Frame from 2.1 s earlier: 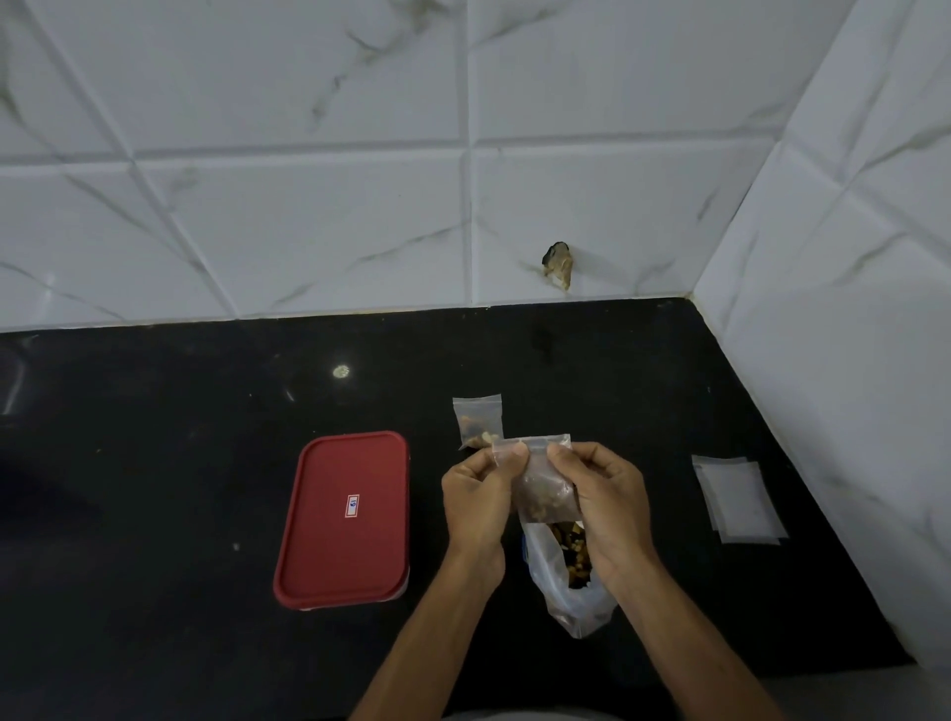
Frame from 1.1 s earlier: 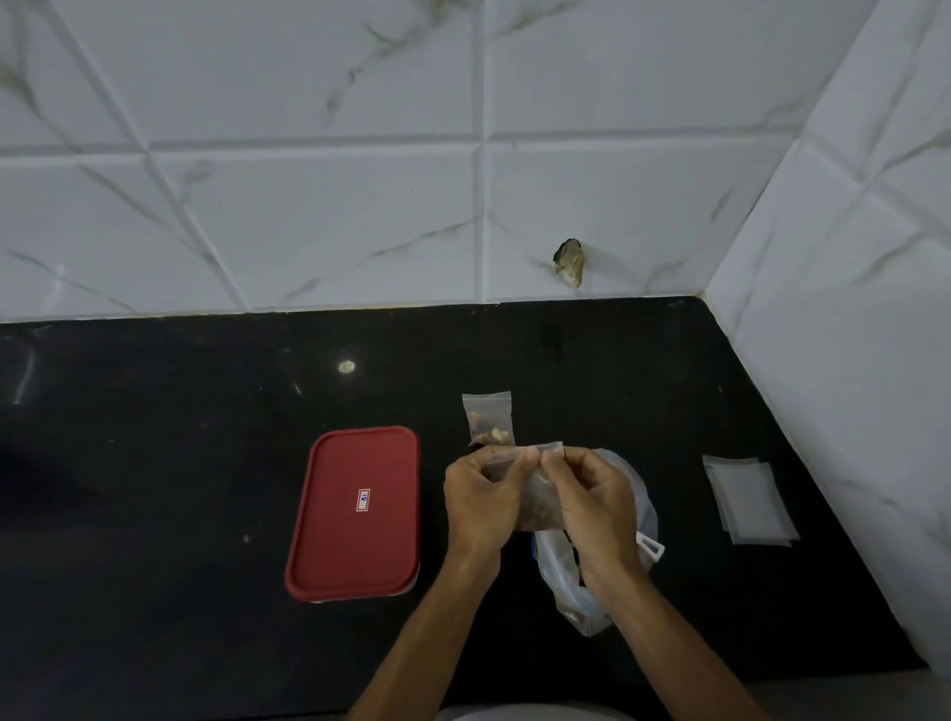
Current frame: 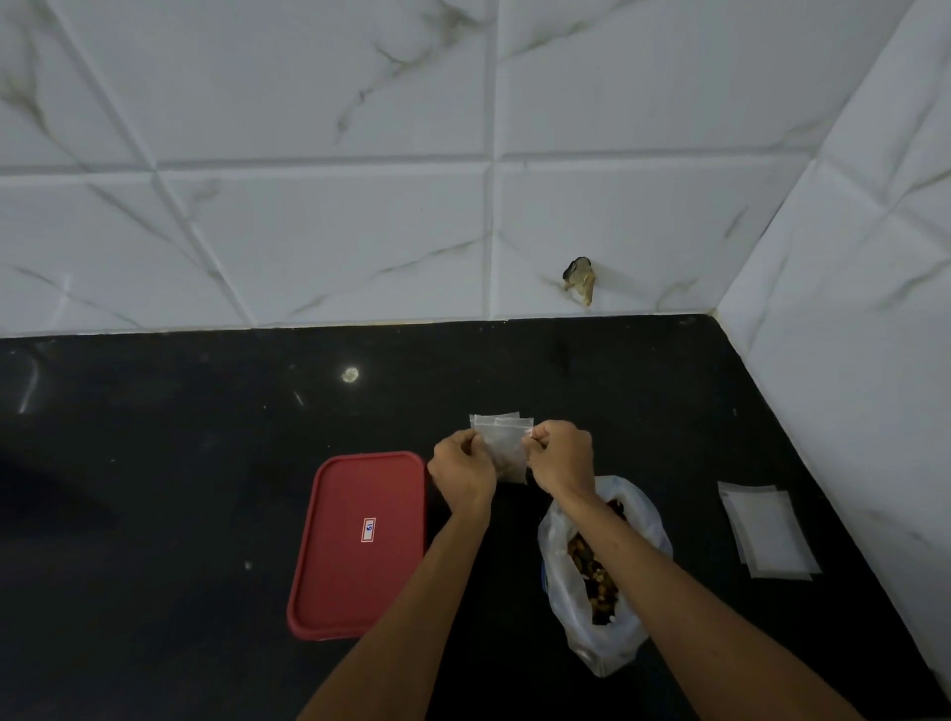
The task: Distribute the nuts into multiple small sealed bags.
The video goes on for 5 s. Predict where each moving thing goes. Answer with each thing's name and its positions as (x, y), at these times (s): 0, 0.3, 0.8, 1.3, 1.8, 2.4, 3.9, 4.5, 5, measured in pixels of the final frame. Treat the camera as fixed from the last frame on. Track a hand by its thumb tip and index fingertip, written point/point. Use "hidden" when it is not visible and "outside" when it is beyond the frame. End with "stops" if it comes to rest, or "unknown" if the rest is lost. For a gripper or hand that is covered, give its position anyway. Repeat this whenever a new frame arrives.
small clear zip bag: (771, 532) (771, 532) (771, 532) (771, 532) (770, 526) (793, 520) (512, 510) (515, 498) (531, 502)
left hand: (474, 438)/(483, 434) (474, 450)/(490, 448) (599, 443)/(586, 421) (771, 540)/(746, 513) (764, 540)/(758, 530) (765, 497)/(766, 491) (515, 502)/(506, 487) (514, 479)/(501, 471) (526, 493)/(516, 477)
right hand: (528, 438)/(529, 450) (526, 440)/(525, 448) (643, 465)/(640, 455) (798, 547)/(805, 531) (774, 554)/(798, 530) (810, 519)/(817, 514) (524, 499)/(517, 510) (525, 493)/(531, 499) (541, 499)/(549, 493)

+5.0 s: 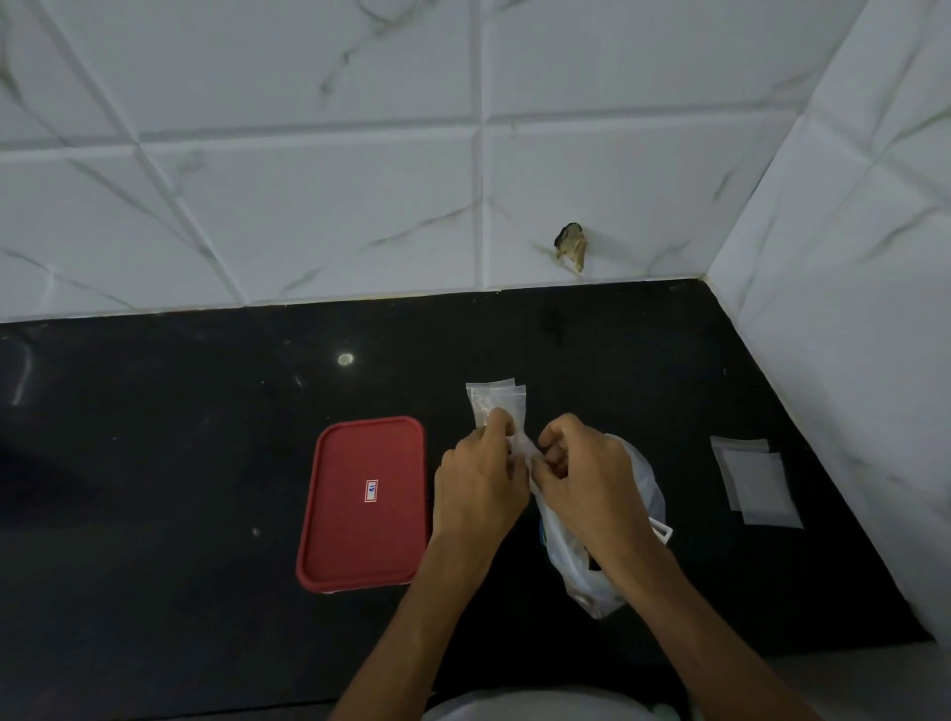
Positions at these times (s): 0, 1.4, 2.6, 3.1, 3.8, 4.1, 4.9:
small clear zip bag: (528, 456) (520, 465) (532, 494) stops
white plastic measuring scoop: (657, 528) (657, 528) (587, 489) (582, 514) (611, 484) (575, 491) (591, 467)
left hand: (522, 449)/(512, 434) (512, 442)/(535, 440) (521, 474)/(547, 472) (519, 470)/(553, 472) (516, 472)/(545, 475) stops
right hand: (537, 453)/(545, 447) (588, 441)/(586, 443) (604, 504)/(602, 501) (596, 517)/(583, 520) (626, 489)/(616, 493) (593, 501)/(583, 504) (610, 489)/(601, 487)

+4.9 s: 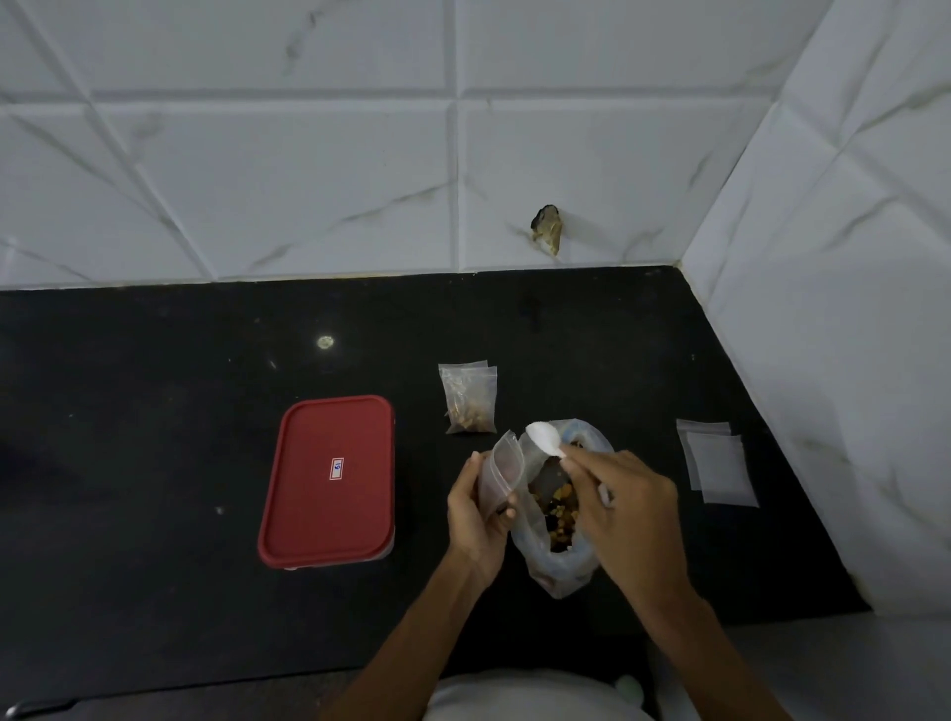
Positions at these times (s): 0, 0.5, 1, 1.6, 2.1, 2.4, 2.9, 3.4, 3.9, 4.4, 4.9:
white plastic measuring scoop: (553, 444) (582, 476) (558, 500) (573, 486) (531, 465) (513, 461) (562, 442) (561, 495) (549, 499) (567, 457) (515, 464)
right hand: (572, 467)/(563, 465) (601, 501)/(587, 491) (566, 506)/(557, 501) (586, 490)/(576, 480) (544, 472)/(534, 464) (546, 497)/(520, 483) (581, 467)/(572, 448) (569, 503)/(562, 496) (558, 500)/(549, 495) (588, 469)/(577, 455) (539, 504)/(529, 486)

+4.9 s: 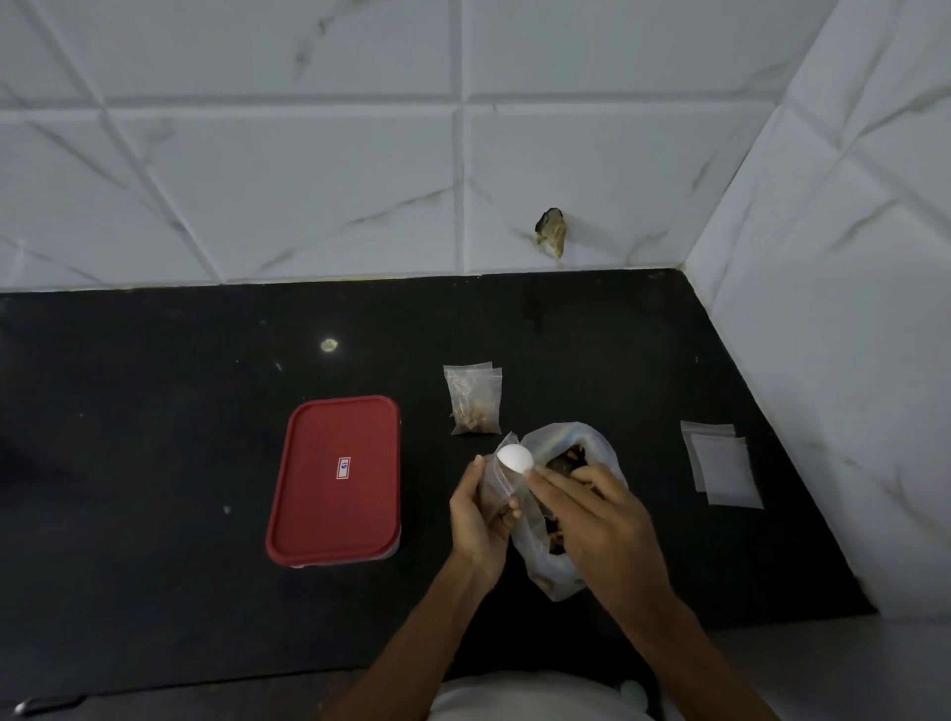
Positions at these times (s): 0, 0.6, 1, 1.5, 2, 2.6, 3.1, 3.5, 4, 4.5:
small clear zip bag: (501, 479) (494, 471) (505, 446) (511, 438) (513, 436) (520, 440) (524, 441) (522, 449) (515, 461) (513, 472)
white plastic measuring scoop: (522, 462) (586, 501) (560, 493) stops
left hand: (486, 460)/(518, 461) (485, 457)/(501, 457) (488, 437)/(493, 436) (494, 418)/(491, 414) (513, 401)/(516, 400) (523, 407)/(525, 408) (513, 415)/(517, 414) (501, 423)/(516, 429) (486, 428)/(511, 431) (516, 437)/(518, 436)
right hand: (545, 503)/(535, 486) (593, 508)/(590, 491) (536, 463)/(536, 434) (539, 423)/(542, 406) (538, 404)/(533, 401) (536, 407)/(529, 406) (548, 408)/(545, 409) (547, 417)/(540, 425) (553, 416)/(540, 427) (537, 433)/(526, 448)

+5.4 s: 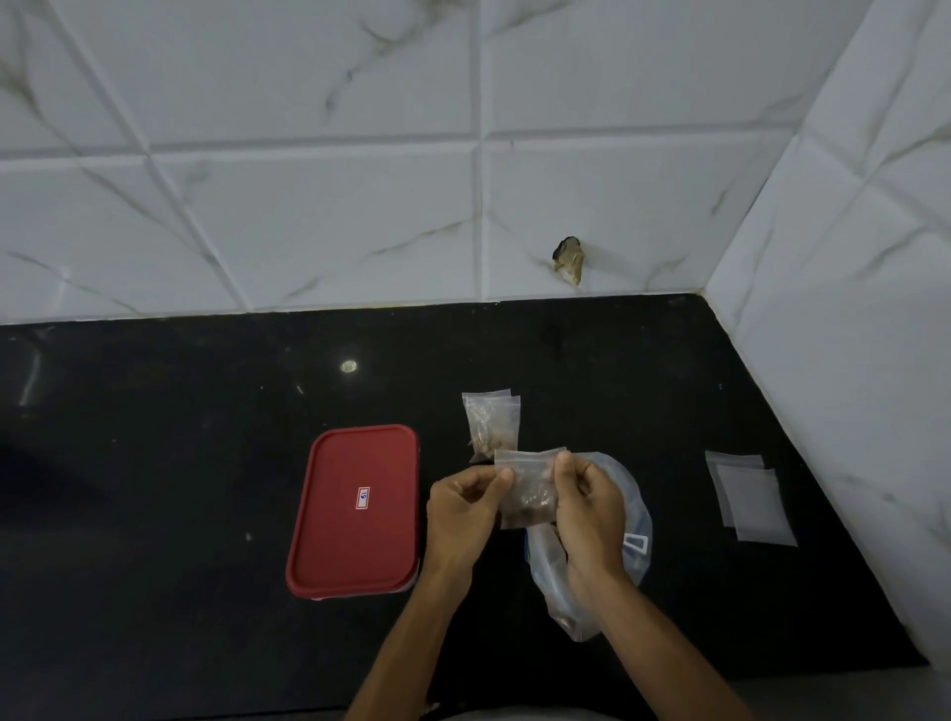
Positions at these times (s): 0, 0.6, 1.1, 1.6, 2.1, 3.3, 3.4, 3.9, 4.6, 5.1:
small clear zip bag: (529, 488) (497, 441) stops
small clear zip bag: (756, 505) (756, 505) (756, 505) (756, 505) (756, 500) (653, 482) (611, 497) (489, 508) (505, 508) (525, 486)
left hand: (508, 470)/(519, 470) (467, 439)/(476, 435) (488, 444)/(456, 425) (685, 458)/(697, 455) (742, 509)/(753, 498) (616, 461)/(632, 453) (579, 471)/(593, 461) (511, 501)/(497, 512) (498, 495)/(491, 491) (479, 440)/(497, 439)
right hand: (567, 452)/(548, 471) (510, 428)/(512, 434) (530, 430)/(534, 416) (682, 470)/(678, 463) (764, 517)/(787, 493) (706, 467)/(706, 450) (649, 484)/(645, 473) (510, 509)/(504, 503) (505, 500)/(518, 474) (535, 486)/(530, 474)

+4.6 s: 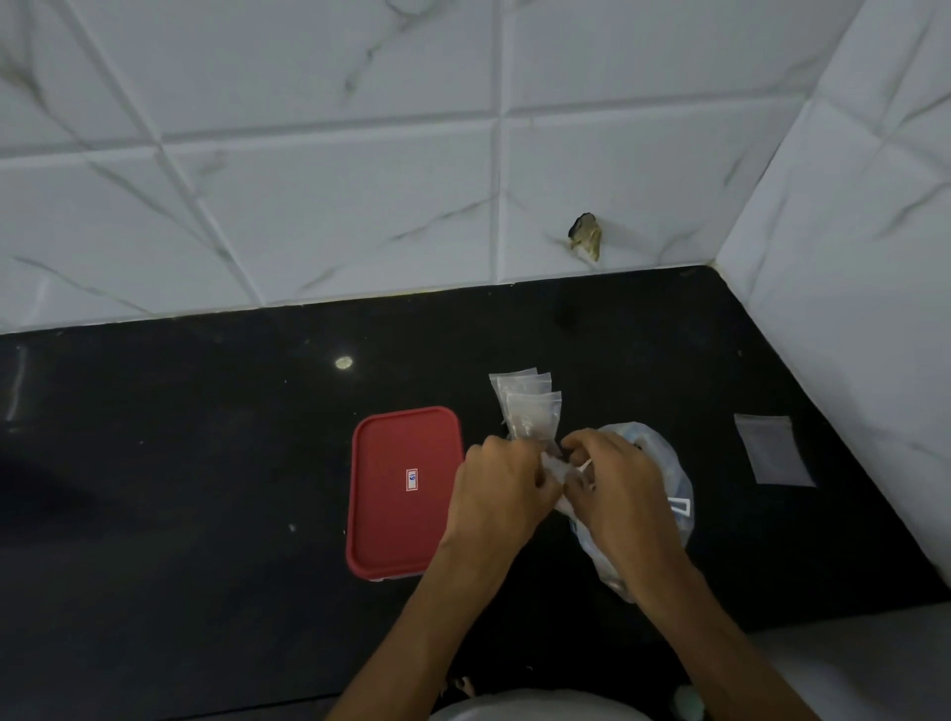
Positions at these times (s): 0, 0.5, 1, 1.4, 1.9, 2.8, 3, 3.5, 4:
small clear zip bag: (559, 479) (578, 456) (583, 469) (582, 461) (543, 476) (586, 523) (584, 527) (580, 524) (568, 490)
white plastic measuring scoop: (676, 505) (676, 505) (662, 501) (652, 497) (639, 492) (644, 504) (638, 504) (634, 513) (652, 480)
left hand: (553, 466)/(545, 463) (534, 412)/(549, 411) (555, 437)/(583, 445) (556, 430)/(596, 428) (541, 453)/(574, 454) (565, 472)/(597, 493) (559, 473)/(598, 492) (557, 469)/(596, 486) (538, 464)/(574, 472)
right hand: (561, 469)/(570, 444) (589, 455)/(585, 443) (597, 444)/(595, 433) (592, 436)/(593, 425) (647, 492)/(641, 475) (669, 526)/(664, 515) (653, 515)/(654, 516) (653, 520)/(638, 526) (667, 487)/(657, 490)

